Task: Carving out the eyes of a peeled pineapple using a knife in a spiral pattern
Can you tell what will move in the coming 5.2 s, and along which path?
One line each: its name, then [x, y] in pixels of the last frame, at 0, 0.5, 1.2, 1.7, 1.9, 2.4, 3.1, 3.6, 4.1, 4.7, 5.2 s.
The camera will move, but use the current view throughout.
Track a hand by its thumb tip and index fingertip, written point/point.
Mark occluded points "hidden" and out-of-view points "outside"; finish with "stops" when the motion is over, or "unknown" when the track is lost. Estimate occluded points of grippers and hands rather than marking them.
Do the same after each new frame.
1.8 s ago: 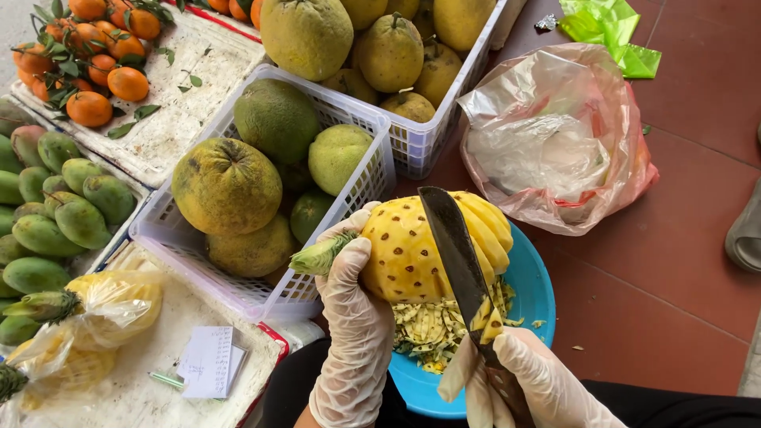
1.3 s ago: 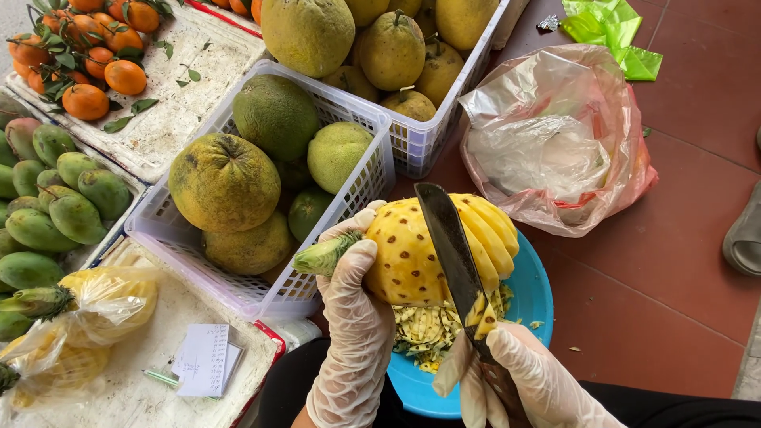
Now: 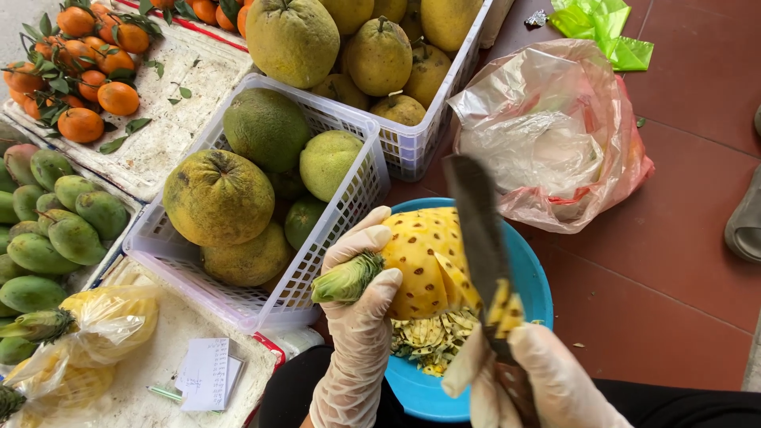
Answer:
peeled pineapple with green stem: [428, 262] [427, 254] [429, 258] [438, 266] [442, 272] [457, 281] [440, 282] [438, 284] [445, 285] [454, 289] [442, 279]
large dark knife with wooden handle: [490, 267] [460, 310] [457, 325] [438, 334] [433, 341] [432, 348] [467, 315] [460, 316] [455, 316] [461, 297] [548, 275]
left hand: [392, 277]/[380, 240] [381, 268]/[367, 235] [368, 282]/[361, 237] [365, 301]/[362, 247] [365, 307]/[365, 252] [390, 328]/[381, 270] [369, 309]/[367, 256] [368, 311]/[369, 257] [373, 318]/[372, 264] [390, 313]/[386, 265] [384, 305]/[376, 256]
right hand: [526, 326]/[458, 384] [490, 354]/[464, 391] [480, 376]/[479, 393] [470, 388]/[472, 396] [467, 397]/[471, 405] [458, 404]/[469, 414] [515, 364]/[454, 360] [519, 356]/[462, 359] [508, 366]/[453, 357] [500, 339]/[433, 319] [587, 344]/[493, 384]

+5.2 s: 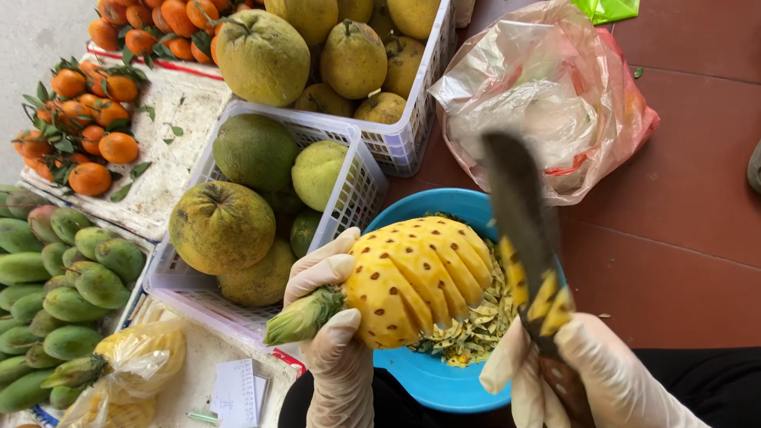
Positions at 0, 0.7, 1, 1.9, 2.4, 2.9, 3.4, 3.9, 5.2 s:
peeled pineapple with green stem: [411, 282] [405, 286] [413, 295] [407, 293] [410, 299] [412, 303] [425, 309] [432, 307] [429, 343]
large dark knife with wooden handle: [533, 257] [439, 343] [436, 348] [520, 286] [475, 304] [469, 309] [462, 293] [468, 282] [552, 304]
left hand: [355, 317]/[345, 268] [336, 341]/[329, 285] [343, 356]/[336, 293] [360, 342]/[345, 286] [337, 342]/[335, 281] [340, 350]/[337, 289] [360, 360]/[355, 299] [385, 346]/[379, 288] [366, 369]/[367, 307]
right hand: [575, 324]/[494, 374] [473, 399]/[496, 407] [473, 406]/[493, 414] [572, 350]/[509, 405] [537, 341]/[467, 352] [526, 350]/[465, 352] [513, 338]/[461, 338] [527, 306]/[477, 352] [579, 335]/[529, 418]

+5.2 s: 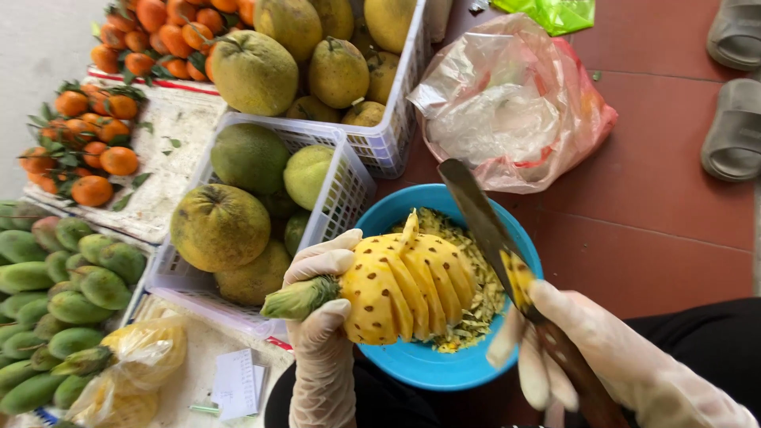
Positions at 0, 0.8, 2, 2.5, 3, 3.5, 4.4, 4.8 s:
peeled pineapple with green stem: [400, 288] [368, 283] [363, 275] [357, 269] stops
large dark knife with wooden handle: [509, 262] [486, 292] [401, 274] [407, 317] [405, 324] [399, 327] [398, 297] [400, 292]
left hand: [346, 308]/[347, 263] [295, 316]/[300, 266] [292, 310]/[295, 262] [284, 310]/[290, 261] [283, 314]/[286, 264] [283, 312]/[286, 265] [304, 312]/[293, 268] [303, 311]/[291, 268]
right hand: [531, 283]/[496, 363] [525, 344]/[505, 378] [431, 312]/[416, 377] [440, 369]/[458, 380] [438, 379]/[465, 386] [436, 375]/[463, 383] [427, 349]/[439, 366] [433, 344]/[426, 359]

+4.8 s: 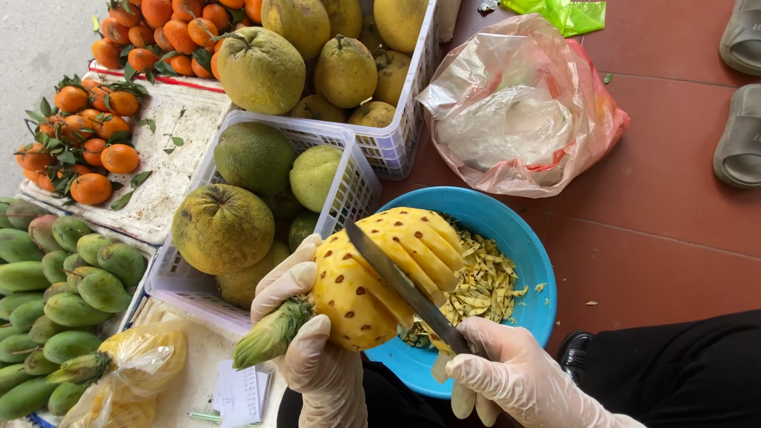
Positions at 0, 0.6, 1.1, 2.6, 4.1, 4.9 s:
peeled pineapple with green stem: [380, 278] [336, 270] [336, 273] [314, 296] [324, 295] [356, 297]
large dark knife with wooden handle: [416, 301] [503, 254] [537, 286] [594, 290] [435, 286] [417, 331]
left hand: [323, 325]/[307, 277] [292, 307]/[274, 272] [296, 299]/[284, 265] [276, 306]/[265, 281] [297, 320]/[275, 282] [315, 349]/[307, 292]
right hand: [454, 358]/[443, 371] [511, 273]/[509, 307] [542, 289]/[555, 327] [600, 302]/[620, 298] [472, 346]/[438, 354] [454, 375]/[469, 376]

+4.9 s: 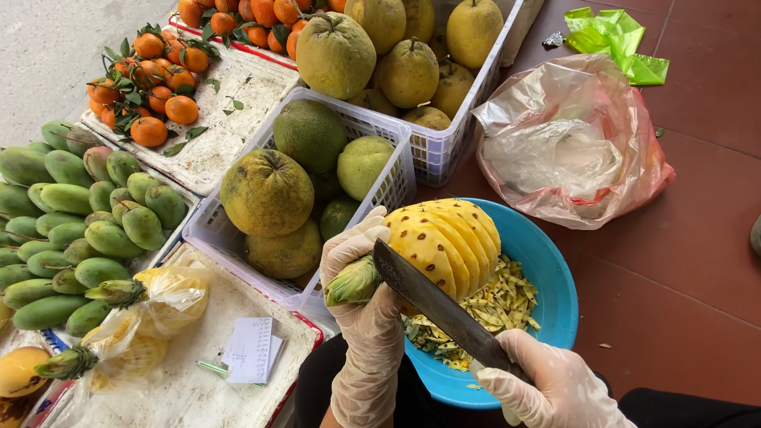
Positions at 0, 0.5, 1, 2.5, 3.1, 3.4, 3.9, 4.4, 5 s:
peeled pineapple with green stem: [433, 251] [435, 249] [428, 254] [437, 260] [425, 230] [423, 229] [431, 230] [432, 229] [429, 235]
large dark knife with wooden handle: [449, 316] [439, 293] [474, 284] [463, 267] [442, 291] [435, 285] [431, 285] [430, 271] [466, 273]
left hand: [394, 285]/[381, 241] [426, 277]/[394, 242] [396, 267]/[380, 233] [413, 274]/[399, 239] [365, 232]/[357, 220] [358, 235]/[361, 211] [363, 244]/[368, 229] [372, 244]/[363, 228] [365, 237]/[367, 221]
right hand: [483, 362]/[491, 370] [468, 342]/[466, 368] [513, 323]/[468, 400] [507, 301]/[461, 384] [460, 339]/[462, 358] [453, 336]/[466, 352] [447, 328]/[466, 346] [449, 317]/[458, 337] [494, 311]/[467, 332]

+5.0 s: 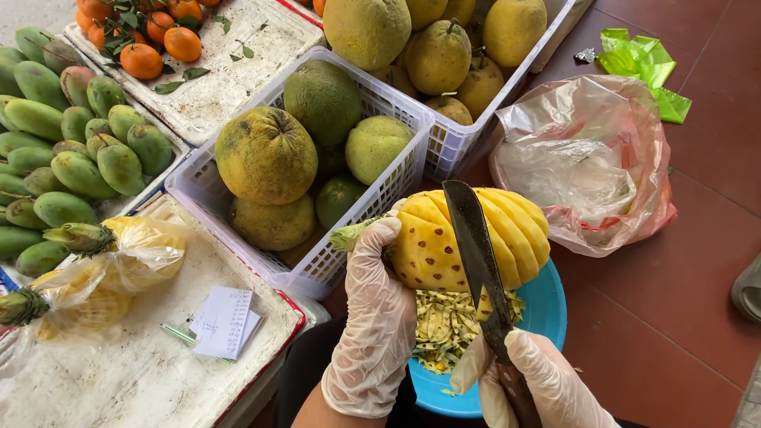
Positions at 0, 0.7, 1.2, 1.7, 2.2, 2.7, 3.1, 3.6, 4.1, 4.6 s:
peeled pineapple with green stem: [461, 239] [466, 243] [469, 247] [453, 234] [448, 233] [455, 233] [449, 235] [452, 240] [464, 249] [429, 229]
large dark knife with wooden handle: [487, 285] [480, 272] [478, 251] [457, 298] [446, 294] [452, 277] [481, 275] [476, 281] [473, 251] [551, 274]
left hand: [392, 228]/[394, 211] [399, 231]/[398, 215] [415, 238]/[395, 223] [404, 228]/[380, 216] [397, 229]/[376, 211] [419, 237]/[397, 215] [415, 231]/[388, 221] [412, 234]/[386, 222] [433, 242]/[407, 227] [394, 229]/[367, 212]
right hand: [514, 332]/[478, 347] [509, 322]/[462, 363] [508, 295]/[452, 360] [478, 358]/[465, 371] [461, 347]/[468, 366] [463, 325]/[467, 348] [506, 328]/[458, 376] [506, 320]/[456, 383] [499, 297]/[459, 353] [562, 300]/[547, 290]

